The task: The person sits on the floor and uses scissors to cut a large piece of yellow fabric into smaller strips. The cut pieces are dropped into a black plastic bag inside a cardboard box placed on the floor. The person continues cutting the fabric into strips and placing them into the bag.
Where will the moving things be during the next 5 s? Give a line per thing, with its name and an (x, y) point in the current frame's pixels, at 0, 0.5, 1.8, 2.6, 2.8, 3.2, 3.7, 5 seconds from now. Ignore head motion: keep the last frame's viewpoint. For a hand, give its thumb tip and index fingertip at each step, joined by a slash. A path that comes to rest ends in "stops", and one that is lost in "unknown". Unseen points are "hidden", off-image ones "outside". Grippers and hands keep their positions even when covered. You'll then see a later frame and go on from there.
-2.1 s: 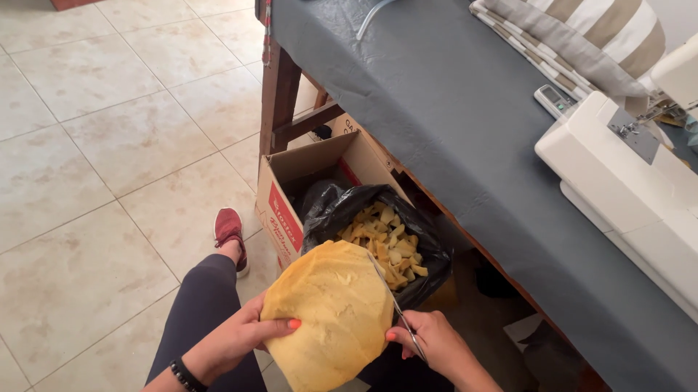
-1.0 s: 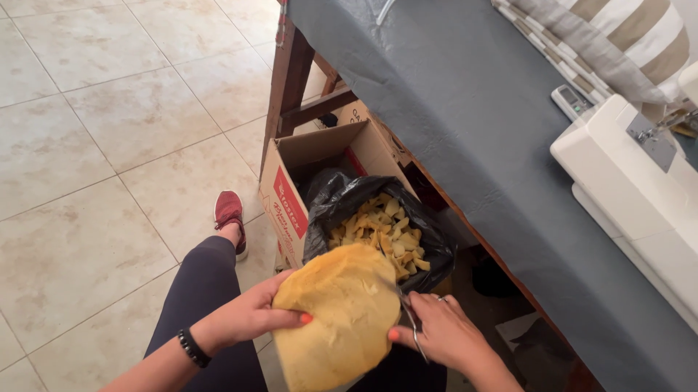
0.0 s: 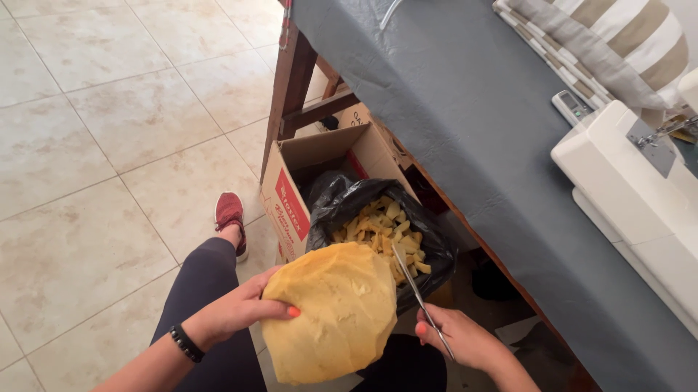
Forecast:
large yellow foam piece: (330, 311) (333, 309) (318, 299) (318, 284) (299, 274) (319, 321) (481, 391) hidden
metal scissors: (420, 299) (402, 307) (391, 340) (382, 314) (387, 301) (392, 352) outside hidden
left hand: (295, 314)/(309, 283) (297, 318)/(312, 287) (290, 286)/(312, 235) (314, 247)/(322, 225) (287, 245)/(299, 217) (276, 311)/(271, 257) (394, 278)/(411, 258) (332, 275)/(353, 269)
right hand: (410, 325)/(425, 336) (385, 340)/(417, 334) (379, 362)/(384, 348) (368, 319)/(378, 347) (387, 321)/(389, 346) (365, 389)/(355, 336) (282, 338)/(295, 318) unknown

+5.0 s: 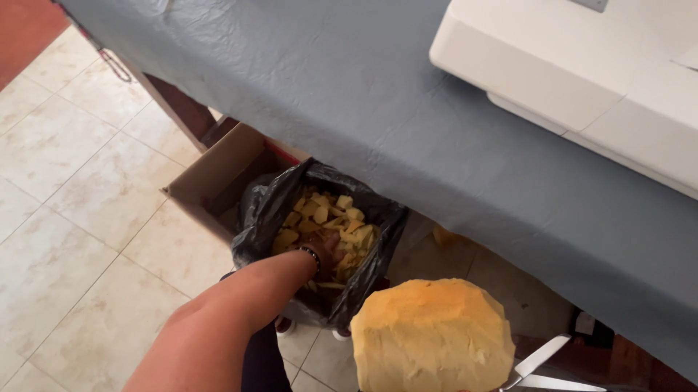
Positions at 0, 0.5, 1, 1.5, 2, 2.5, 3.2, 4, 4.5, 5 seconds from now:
large yellow foam piece: hidden hidden hidden (239, 335) (253, 330) (255, 330) (255, 336) (257, 324) (267, 341) (269, 325)
metal scissors: hidden hidden hidden (358, 309) (349, 338) (341, 328) (341, 361) (350, 317) (341, 334) (347, 317)
left hand: (324, 273)/(346, 256) (337, 285)/(363, 242) (285, 249)/(311, 261) (206, 369)/(213, 316) (209, 366)/(215, 304) (218, 367)/(219, 313) (212, 369)/(225, 312) (217, 355)/(227, 306) (236, 373)/(244, 320) (234, 354)/(244, 312)

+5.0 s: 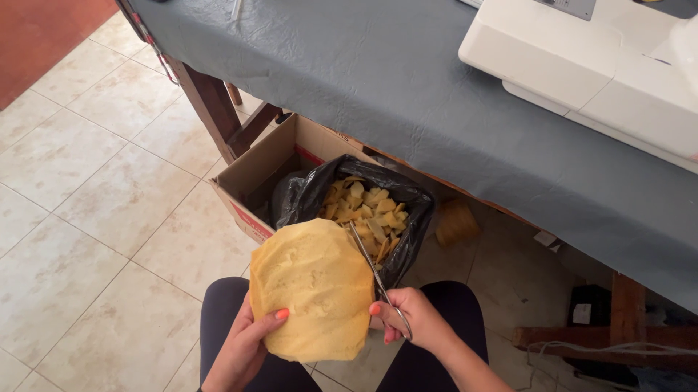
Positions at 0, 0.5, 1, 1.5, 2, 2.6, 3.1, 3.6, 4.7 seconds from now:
large yellow foam piece: (312, 290) (316, 312) (320, 305) (313, 307) (289, 281) (331, 300) (288, 321) (293, 312) (302, 306)
metal scissors: (380, 283) (384, 288) (384, 291) (384, 293) (394, 281) (439, 285) (405, 291) (395, 300) (400, 301)
left hand: (285, 312)/(286, 281) (281, 327)/(283, 282) (292, 315)/(297, 283) (280, 306)/(290, 286) (261, 305)/(264, 276) (220, 361)/(264, 277) (254, 349)/(261, 297) (268, 337)/(268, 290) (282, 333)/(276, 291)
right hand: (366, 309)/(386, 328) (371, 329)/(404, 310) (369, 312)/(387, 321) (372, 310)/(396, 331) (392, 312)/(400, 320) (399, 306)/(390, 280) (389, 333)/(396, 304) (381, 328)/(399, 327) (384, 330)/(407, 329)

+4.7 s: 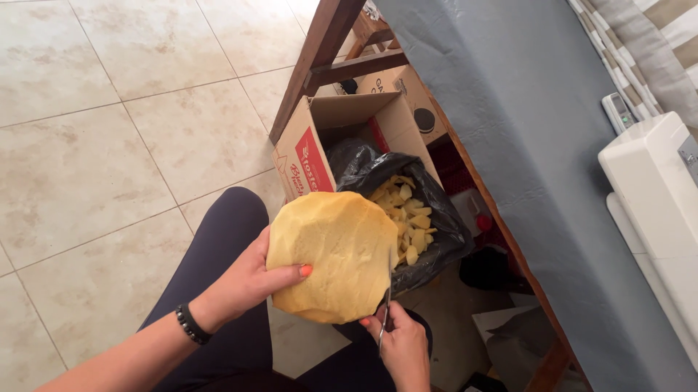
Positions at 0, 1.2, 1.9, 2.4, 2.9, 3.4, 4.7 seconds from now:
large yellow foam piece: (332, 257) (333, 262) (339, 249) (334, 259) (337, 259) (336, 258) (337, 270)
metal scissors: (387, 302) (392, 310) (402, 288) (404, 290) (400, 285) (401, 286) (401, 304)
left hand: (308, 270)/(308, 229) (299, 262)/(309, 224) (306, 252)/(314, 216) (302, 271)/(308, 225) (312, 272)/(316, 227) (310, 264)/(315, 224) (305, 262)/(321, 230)
right hand: (361, 318)/(377, 328) (371, 319)/(377, 300) (388, 305)/(380, 327) (384, 312)/(396, 306) (379, 302)/(388, 320) (384, 302)/(388, 321) (385, 313)/(387, 333)

